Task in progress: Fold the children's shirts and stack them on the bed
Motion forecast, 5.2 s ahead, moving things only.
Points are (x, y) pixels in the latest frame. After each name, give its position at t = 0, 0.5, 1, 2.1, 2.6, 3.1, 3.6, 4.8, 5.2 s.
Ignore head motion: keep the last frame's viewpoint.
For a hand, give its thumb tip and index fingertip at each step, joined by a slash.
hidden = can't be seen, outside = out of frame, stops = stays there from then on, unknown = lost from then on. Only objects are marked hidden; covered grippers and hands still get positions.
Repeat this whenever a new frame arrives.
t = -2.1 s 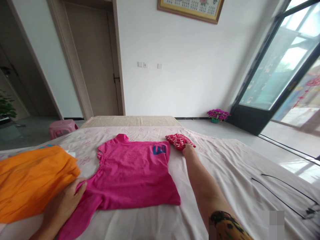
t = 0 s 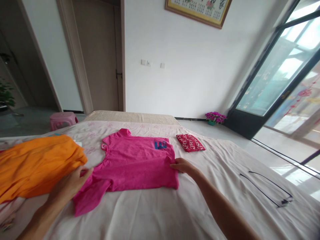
left hand: (91, 169)/(88, 172) (94, 171)/(91, 164) (98, 166)/(96, 160) (122, 155)/(119, 147) (122, 155)/(119, 147) (109, 166)/(111, 165) (75, 212)/(88, 207) (79, 205)/(84, 202) (82, 194)/(75, 209)
right hand: (171, 166)/(176, 169) (173, 163)/(175, 161) (179, 152)/(178, 150) (154, 145)/(155, 139) (165, 146)/(166, 141) (179, 174)/(179, 175) (178, 192)/(172, 183) (177, 188)/(176, 193) (178, 190)/(174, 194)

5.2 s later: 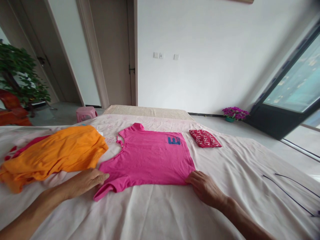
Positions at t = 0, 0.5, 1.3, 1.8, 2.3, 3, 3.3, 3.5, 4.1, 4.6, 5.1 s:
pink children's T-shirt: (151, 158) (150, 158) (151, 158) (155, 152) (154, 152) (153, 149) (152, 152) (152, 151) (153, 152) (152, 151) (152, 150)
left hand: (107, 174)/(103, 185) (130, 166)/(134, 155) (98, 198)/(106, 186) (122, 141)/(124, 138) unknown
right hand: (191, 183)/(187, 185) (158, 173)/(155, 160) (183, 185)/(181, 185) (188, 178)/(182, 179) (191, 176)/(189, 176) (190, 161)/(188, 154) (191, 161)/(189, 156) (184, 157)/(181, 153) (176, 163)/(173, 158) (161, 159)/(154, 155) (144, 155)/(138, 152)

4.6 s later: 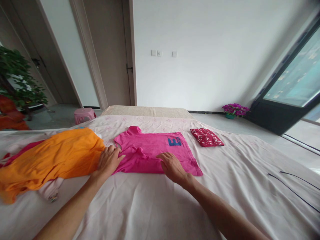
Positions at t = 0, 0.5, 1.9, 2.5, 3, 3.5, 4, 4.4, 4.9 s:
left hand: (124, 154)/(120, 152) (111, 156)/(111, 152) unknown
right hand: (162, 161)/(155, 158) (144, 157)/(138, 154) (156, 147)/(154, 154) (171, 157)/(174, 160) (182, 158)/(183, 157) (190, 159)/(187, 154) (177, 167)/(175, 154) (188, 172)/(182, 160) (196, 176)/(188, 177)

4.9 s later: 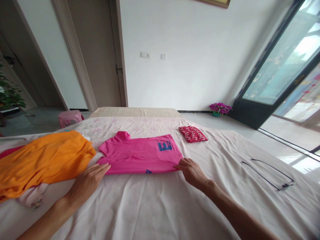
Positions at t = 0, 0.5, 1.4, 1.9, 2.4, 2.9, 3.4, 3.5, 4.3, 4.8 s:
pink children's T-shirt: (142, 155) (142, 160) (138, 162) stops
left hand: (100, 175)/(112, 168) (133, 172)/(135, 158) (112, 142)/(111, 141) (113, 148)/(116, 145) (103, 144)/(106, 144) (115, 138)/(116, 139) (115, 132)/(118, 132) (116, 137)/(121, 135) (105, 146)/(106, 145) (106, 144)/(106, 144)
right hand: (181, 168)/(175, 170) (152, 170)/(149, 157) (161, 160)/(159, 150) (161, 160)/(159, 150) (161, 160)/(159, 150) (161, 160)/(159, 151) (141, 141)/(139, 136) (134, 140)/(134, 131) (133, 142)/(129, 140) (127, 145)/(126, 143)

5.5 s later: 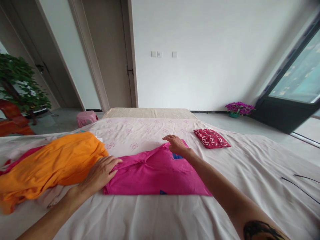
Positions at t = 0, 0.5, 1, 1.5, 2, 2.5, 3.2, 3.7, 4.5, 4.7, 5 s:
left hand: (115, 169)/(122, 164) (113, 166)/(121, 164) (129, 160)/(132, 159) (133, 169)/(138, 165) (130, 167)/(138, 165) (135, 168)/(144, 163) (131, 167)/(134, 168) (153, 159)/(153, 156) (119, 169)/(125, 161) (115, 169)/(123, 163) (112, 164)/(116, 154)
right hand: (172, 146)/(163, 140) (185, 146)/(180, 146) (190, 154)/(186, 154) (196, 167)/(188, 168) (198, 168)/(191, 168) (197, 165)/(190, 164) (201, 170)/(193, 169) (184, 158)/(179, 151) (184, 166)/(184, 155) stops

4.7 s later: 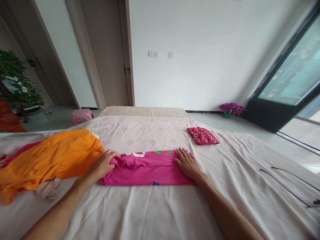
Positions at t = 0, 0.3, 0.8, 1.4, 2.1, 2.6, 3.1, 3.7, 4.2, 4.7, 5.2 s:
pink children's T-shirt: (149, 169) (149, 168) (147, 168) (148, 168) (149, 168) (149, 168) (149, 167) (147, 168) (147, 168) (146, 169) (137, 169)
left hand: (111, 163)/(120, 157) (109, 158)/(112, 149) (104, 165)/(105, 152) (108, 161)/(115, 159) (140, 167)/(143, 158) (137, 162)/(142, 158) (143, 158)/(144, 163) (149, 166)/(153, 157) (141, 166)/(145, 158) (140, 169)/(145, 161) (131, 153)/(139, 152)
right hand: (176, 160)/(177, 150) (177, 160)/(177, 150) (177, 160)/(177, 150) (177, 160)/(177, 151) (182, 159)/(179, 153) (191, 163)/(186, 162) (189, 151)/(186, 149) (174, 163)/(173, 153) (189, 162)/(192, 154) unknown

